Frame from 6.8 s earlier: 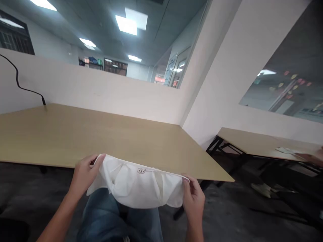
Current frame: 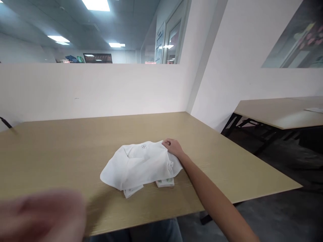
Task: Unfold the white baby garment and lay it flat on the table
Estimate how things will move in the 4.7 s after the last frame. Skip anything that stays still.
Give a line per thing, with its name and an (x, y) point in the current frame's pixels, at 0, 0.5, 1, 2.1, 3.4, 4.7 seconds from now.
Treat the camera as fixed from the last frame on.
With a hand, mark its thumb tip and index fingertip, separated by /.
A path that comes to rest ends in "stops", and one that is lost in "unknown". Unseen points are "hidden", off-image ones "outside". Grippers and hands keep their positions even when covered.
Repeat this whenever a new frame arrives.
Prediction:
white patterned baby shirt: (142, 167) (143, 165) (142, 159) (138, 160) (142, 158) (140, 157)
right hand: (163, 143)/(164, 146) (165, 140)/(166, 142) (180, 128)/(182, 129) (164, 136)/(165, 137) (161, 136)/(160, 137) (165, 149)/(166, 151)

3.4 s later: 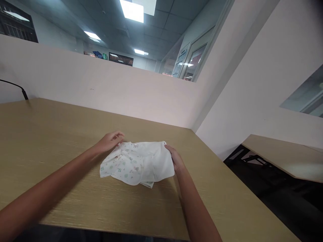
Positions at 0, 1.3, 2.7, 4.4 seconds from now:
left hand: (125, 138)/(124, 138) (106, 145)/(109, 147) (107, 146)/(105, 147) (107, 145)/(107, 143)
right hand: (162, 146)/(161, 146) (162, 160)/(163, 163) (169, 159)/(170, 158) unknown

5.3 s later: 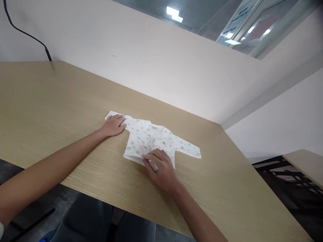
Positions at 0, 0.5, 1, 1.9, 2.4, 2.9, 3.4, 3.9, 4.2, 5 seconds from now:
left hand: (126, 124)/(126, 120) (126, 124)/(126, 120) (126, 124)/(126, 120) (126, 125)/(126, 121) (126, 125)/(126, 121) (126, 125)/(126, 121) (145, 147)/(149, 142) (148, 150)/(150, 136) (136, 131)/(134, 122) (131, 123)/(127, 128)
right hand: (145, 160)/(142, 161) (152, 163)/(155, 163) (155, 172)/(155, 173) (159, 133)/(158, 133) (152, 160)/(162, 163) (152, 169)/(158, 174) (153, 148)/(155, 138) (154, 146)/(156, 136) (169, 142)/(172, 135) (187, 138)/(182, 147)

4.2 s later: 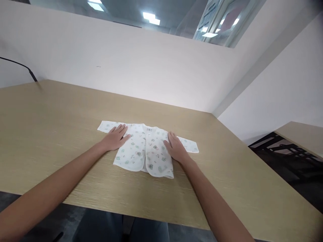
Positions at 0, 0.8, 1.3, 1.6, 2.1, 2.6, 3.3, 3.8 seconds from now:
left hand: (130, 136)/(128, 127) (123, 129)/(120, 135) (129, 134)/(117, 140) (129, 136)/(117, 141) (132, 143)/(120, 147) (132, 143)/(120, 146) (133, 145)/(118, 142) (128, 141)/(118, 143)
right hand: (165, 141)/(167, 133) (178, 133)/(177, 143) (185, 129)/(185, 145) (182, 130)/(182, 141) (189, 132)/(184, 138) (188, 132)/(188, 142) (189, 129)/(189, 146) (168, 145)/(182, 151)

